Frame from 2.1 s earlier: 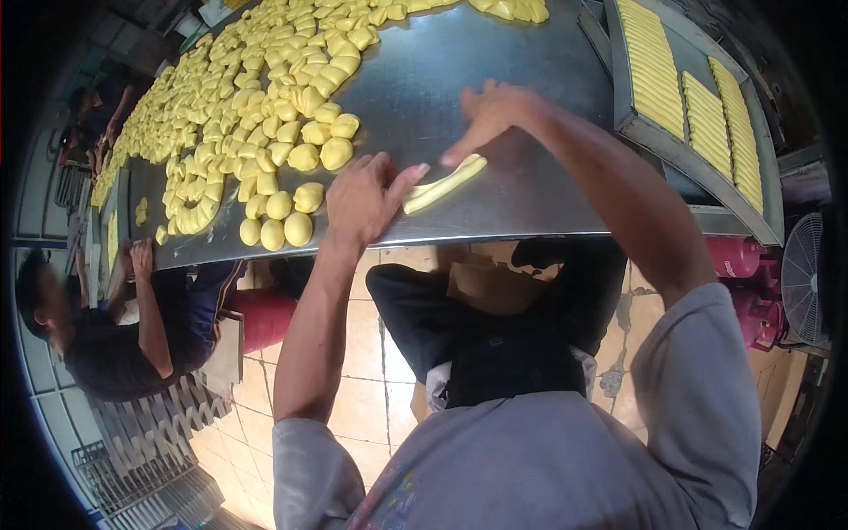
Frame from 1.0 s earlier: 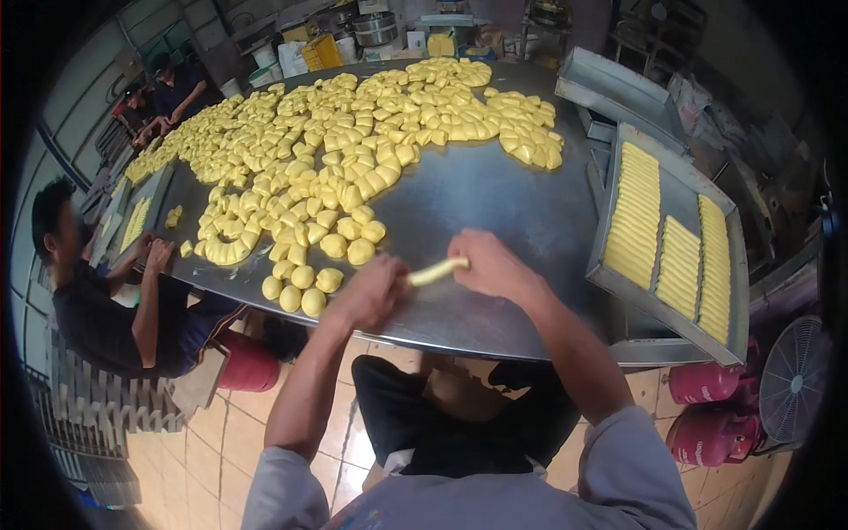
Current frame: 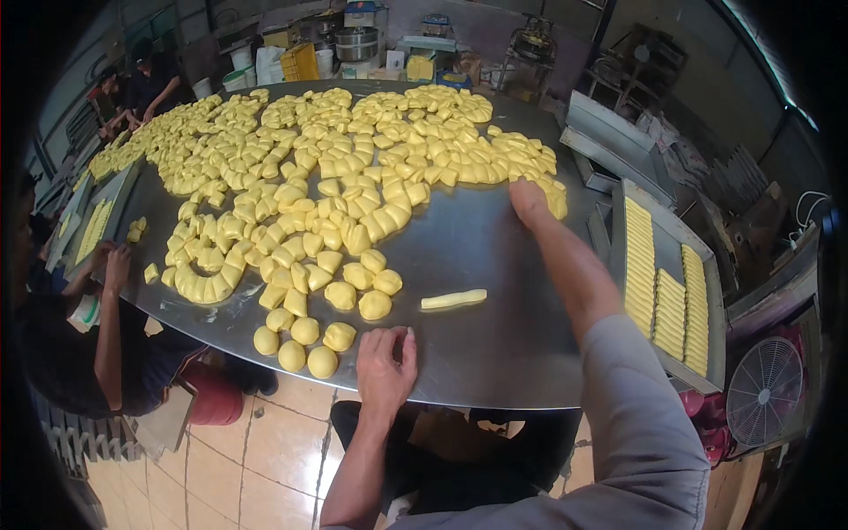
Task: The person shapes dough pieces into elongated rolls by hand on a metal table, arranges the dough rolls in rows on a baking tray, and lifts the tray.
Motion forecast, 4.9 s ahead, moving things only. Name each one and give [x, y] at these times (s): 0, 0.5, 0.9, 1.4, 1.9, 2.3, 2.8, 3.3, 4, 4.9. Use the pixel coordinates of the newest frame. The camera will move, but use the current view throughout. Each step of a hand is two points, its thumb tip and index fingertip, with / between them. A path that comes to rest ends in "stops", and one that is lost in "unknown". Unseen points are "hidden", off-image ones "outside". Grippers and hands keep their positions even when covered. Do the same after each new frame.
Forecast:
yellow dough piece: hidden [466, 294] [477, 303] [507, 331] [514, 338] [488, 349] [471, 351] [473, 370] [467, 367] [464, 368]
yellow dough piece: hidden [481, 299] [615, 164] [447, 231] stops
left hand: [409, 337]/[404, 333] [457, 299]/[449, 276] [459, 293]/[468, 282] [501, 325]/[508, 319] [510, 340]/[502, 320] [470, 336]/[482, 323] [475, 354]/[470, 332] [476, 366]/[453, 346] [449, 358]/[413, 348] [454, 363]/[414, 346]
right hand: [518, 194]/[517, 189] [505, 282]/[492, 272] [640, 200]/[659, 175] [522, 350]/[529, 317] [542, 325]/[539, 303] [502, 343]/[486, 329] [493, 350]/[486, 338] [477, 372]/[478, 338] [495, 375]/[496, 361] [478, 351]/[502, 297]

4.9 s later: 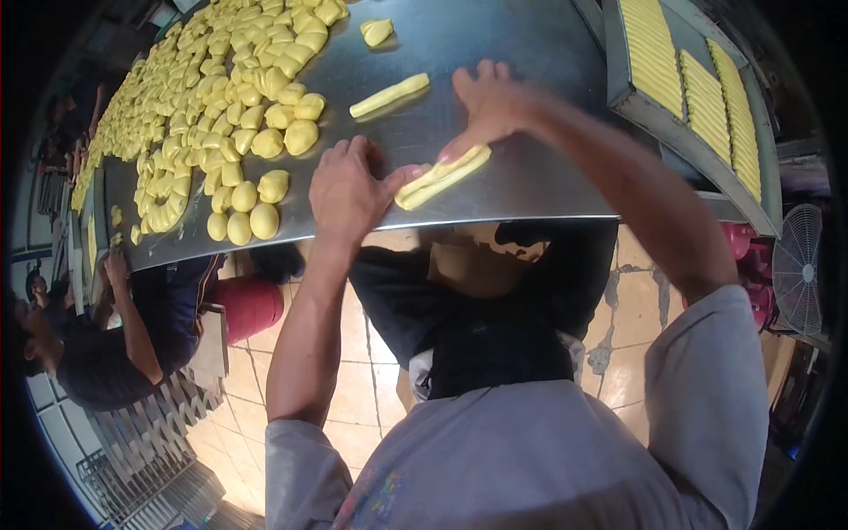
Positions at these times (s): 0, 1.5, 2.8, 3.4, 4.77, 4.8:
yellow dough roll: [390, 95] [390, 95] [418, 125] [416, 135] [353, 57] [353, 57]
yellow dough piece: [443, 178] [427, 158] [422, 143] [420, 147] [356, 65] [356, 65]
left hand: [421, 173]/[370, 165] [399, 156]/[361, 166] [382, 143]/[376, 138] [410, 165]/[385, 138] [355, 132]/[342, 124] [353, 133]/[341, 127]
right hand: [454, 153]/[477, 86] [442, 140]/[460, 88] [461, 114]/[452, 104] [458, 144]/[447, 127] [404, 26]/[392, 16] [404, 26]/[392, 16]

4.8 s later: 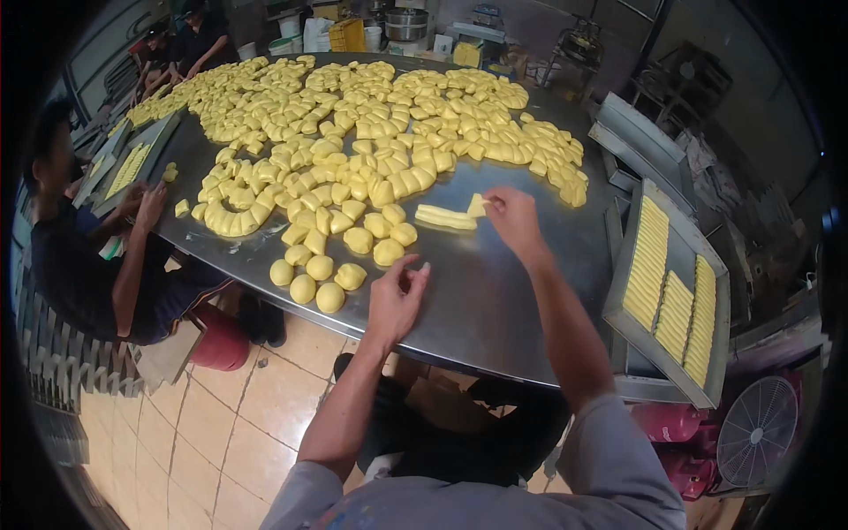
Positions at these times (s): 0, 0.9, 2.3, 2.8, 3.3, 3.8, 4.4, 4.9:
yellow dough piece: [477, 205] [530, 299] [492, 304] [533, 330] [485, 326] [483, 331] [485, 328] [483, 323]
left hand: [427, 271]/[415, 259] [518, 294]/[517, 283] [493, 305]/[490, 287] [506, 334]/[513, 308] [460, 324]/[442, 291] [463, 337]/[434, 299] [469, 323]/[437, 295] [462, 337]/[437, 307]
right hand: [491, 206]/[486, 193] [540, 306]/[549, 280] [504, 313]/[506, 293] [528, 313]/[520, 294] [497, 323]/[511, 290] [498, 337]/[520, 285] [511, 340]/[526, 298] [508, 332]/[528, 289]

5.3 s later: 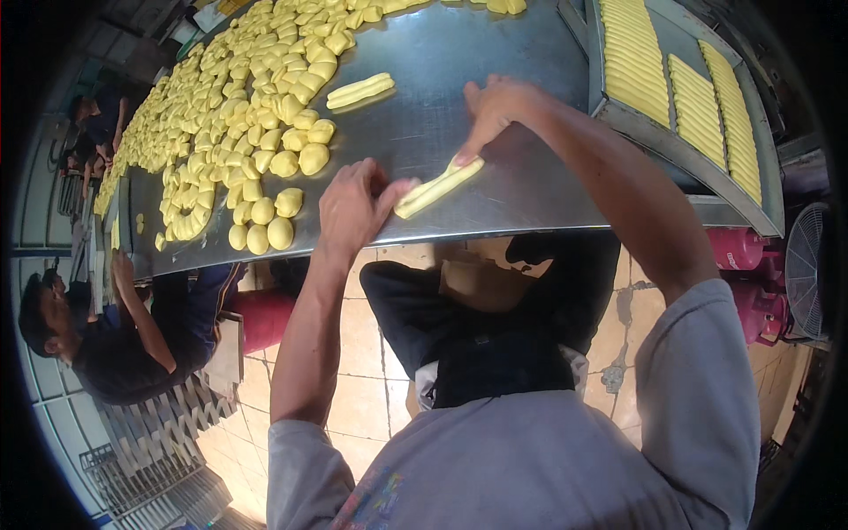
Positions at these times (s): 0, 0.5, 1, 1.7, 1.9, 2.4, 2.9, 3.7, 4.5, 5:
yellow dough piece: [439, 187] [442, 187] [435, 178] [408, 133] [398, 141] stops
yellow dough piece: hidden hidden hidden hidden hidden hidden [401, 58] [461, 143] [458, 199] [454, 205]
left hand: [416, 197]/[377, 177] [441, 185]/[387, 176] [416, 180]/[380, 176] [381, 164]/[373, 151] [379, 170]/[362, 147] [356, 185]/[346, 184] [354, 159]/[320, 144] [462, 139]/[454, 121] [455, 181]/[442, 176] [442, 209]/[400, 194]
right hand: [462, 167]/[482, 101] [446, 181]/[463, 116] [455, 155]/[471, 112] [453, 124]/[439, 116] [438, 75]/[426, 65] [460, 1]/outside [406, 49]/[413, 52] [466, 132]/[461, 119] [451, 190]/[448, 167] [486, 195]/[504, 187]

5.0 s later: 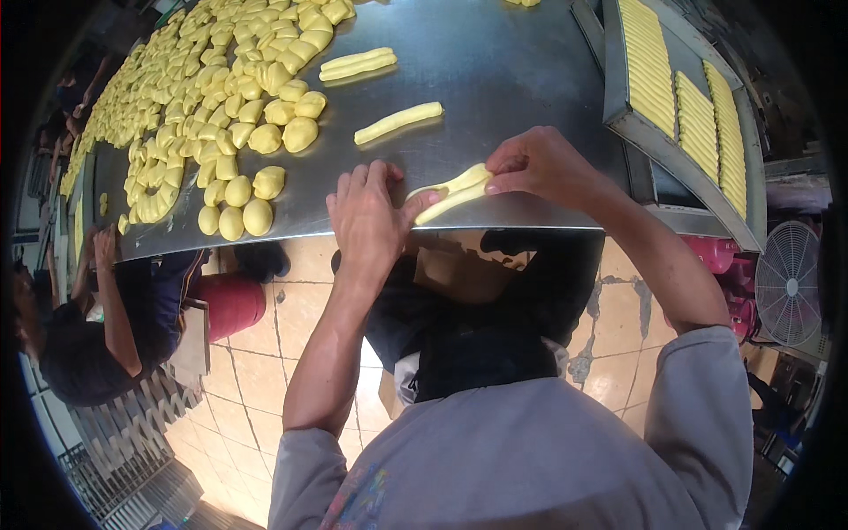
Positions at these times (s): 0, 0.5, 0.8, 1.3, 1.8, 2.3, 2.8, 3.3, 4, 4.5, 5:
yellow dough piece: [398, 122] [398, 122] [398, 122] [398, 122] [398, 122] [398, 122] [398, 122] [398, 122] [413, 143] [419, 152] [402, 130]
yellow dough piece: [450, 193] [456, 196] [454, 190] [446, 189] [441, 184] [445, 183] [441, 172] [427, 162] [418, 160] [423, 163] [415, 138]
left hand: [437, 197]/[392, 179] [443, 197]/[389, 177] [434, 198]/[378, 183] [456, 186]/[388, 171] [418, 191]/[371, 184] [428, 181]/[375, 173] [411, 180]/[374, 174] [392, 187]/[377, 161] [378, 159]/[371, 151] [410, 194]/[395, 150] [356, 160]/[332, 145]
right hand: [486, 186]/[503, 179] [463, 182]/[478, 116] [477, 181]/[496, 101] [464, 178]/[477, 113] [466, 162]/[492, 103] [456, 170]/[472, 113] [476, 134]/[488, 108] [471, 150]/[463, 137] [458, 129]/[447, 119] [458, 168]/[437, 147] [445, 100]/[437, 96]

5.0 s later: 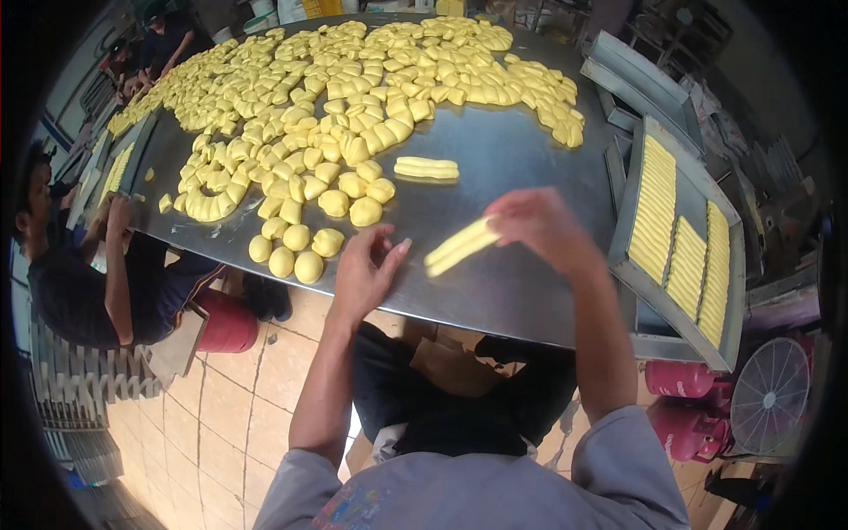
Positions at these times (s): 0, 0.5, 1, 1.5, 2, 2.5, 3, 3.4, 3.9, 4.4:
yellow dough piece: [460, 242] [450, 134] stops
yellow dough piece: [465, 250] [452, 144] stops
yellow dough piece: hidden hidden [430, 109] [494, 162] [450, 238] [453, 239] [425, 232] [438, 241] [459, 244] [497, 253]
yellow dough piece: hidden hidden hidden [530, 165] [565, 200] [488, 141] stops
yellow dough piece: hidden hidden hidden [514, 168] [485, 240] [496, 236] [551, 163] [526, 163] stops
left hand: [406, 249]/[389, 229] [409, 249]/[398, 249] [405, 252]/[398, 252] [411, 238]/[400, 233] [472, 244]/[454, 218] [452, 227]/[456, 217] [400, 218]/[420, 212] [399, 227]/[432, 223] [452, 240]/[455, 223] [493, 253]/[489, 226]
right hand: [495, 226]/[489, 220] [489, 119]/[498, 118] [439, 118]/[434, 103] [544, 155]/[518, 143] [586, 209]/[583, 177] [511, 231]/[499, 213] [549, 186]/[559, 169] [456, 249]/[456, 220] [473, 256]/[471, 240] [509, 252]/[503, 235]

